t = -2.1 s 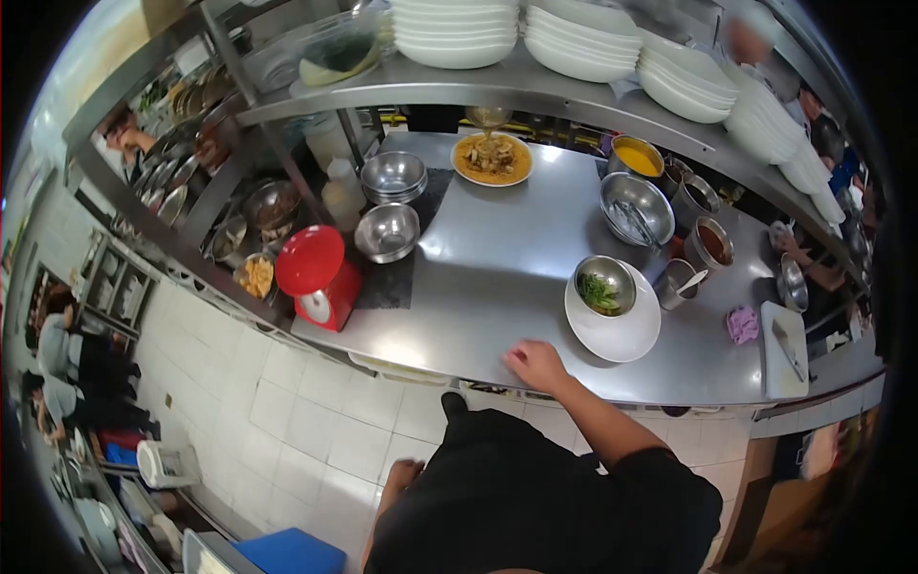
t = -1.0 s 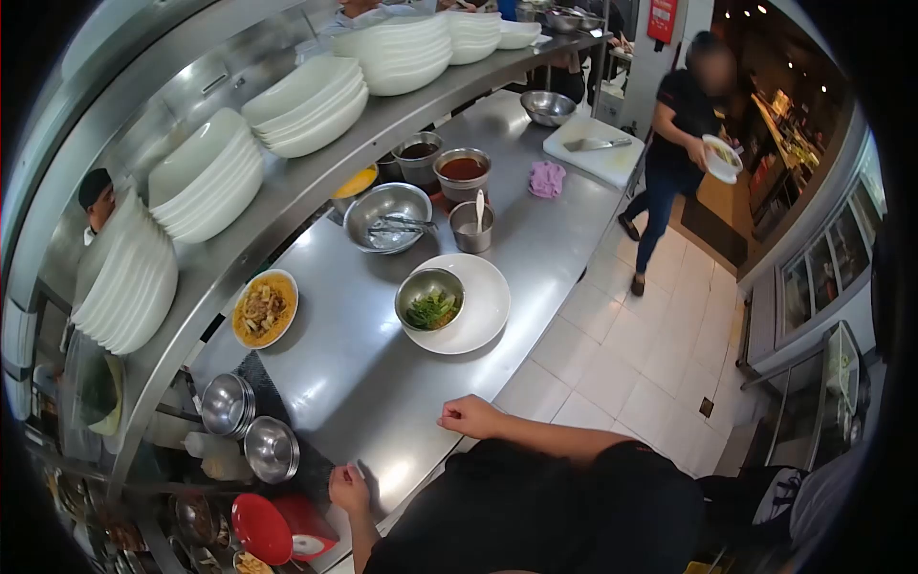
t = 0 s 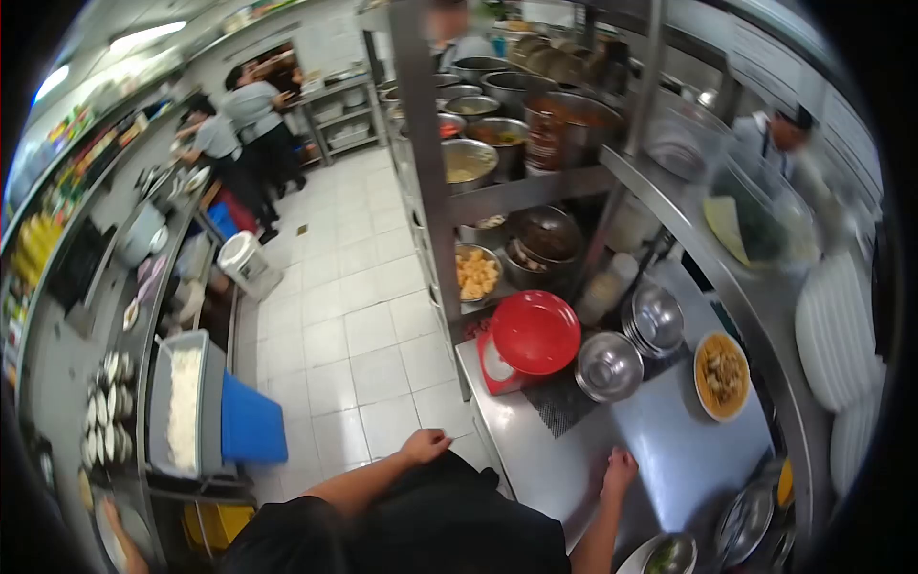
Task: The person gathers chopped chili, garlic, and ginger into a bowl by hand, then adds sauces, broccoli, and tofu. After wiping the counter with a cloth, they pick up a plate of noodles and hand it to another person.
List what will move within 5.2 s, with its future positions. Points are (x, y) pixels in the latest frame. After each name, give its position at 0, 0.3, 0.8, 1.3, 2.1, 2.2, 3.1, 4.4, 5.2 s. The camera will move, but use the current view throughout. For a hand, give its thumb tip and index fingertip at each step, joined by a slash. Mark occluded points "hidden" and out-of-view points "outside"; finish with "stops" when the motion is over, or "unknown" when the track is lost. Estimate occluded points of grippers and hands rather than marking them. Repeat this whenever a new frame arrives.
left hand: (449, 438)/(441, 441) (389, 487)/(378, 492) (427, 453)/(420, 451) (420, 463)/(412, 462) (410, 476)/(404, 477) (411, 476)/(404, 476) (418, 467)/(412, 466) stops
right hand: (616, 444)/(614, 458) (615, 444)/(611, 457) (610, 445)/(607, 453) (685, 424)/(678, 422) (697, 404)/(692, 400) stops

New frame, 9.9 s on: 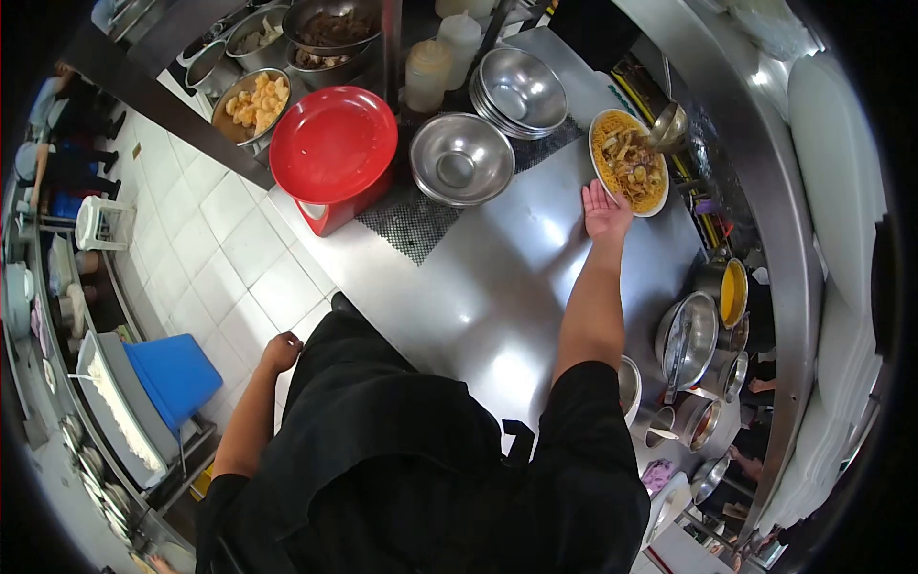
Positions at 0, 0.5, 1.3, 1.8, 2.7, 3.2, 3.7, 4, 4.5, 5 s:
white plate of noodles with stir-fry: (628, 162) (629, 162) (583, 252) (459, 321) (102, 282) (49, 260) (30, 266) (21, 241) hidden hidden
left hand: (298, 340)/(295, 342) (293, 339)/(289, 340) (309, 317)/(314, 317) (380, 271)/(432, 277) (102, 311)/(111, 287) (55, 296)/(59, 276) (37, 290)/(38, 280) (24, 262)/(26, 256) (20, 228)/(22, 226) (20, 218)/(22, 214)
right hand: (618, 186)/(604, 181) (612, 189)/(607, 180) (557, 300)/(560, 283) (465, 399)/(470, 365) (133, 312)/(140, 298) (93, 201)/(100, 186) (154, 179)/(160, 179) (150, 162)/(155, 165) (107, 122)/(110, 122) (119, 140)/(121, 140)

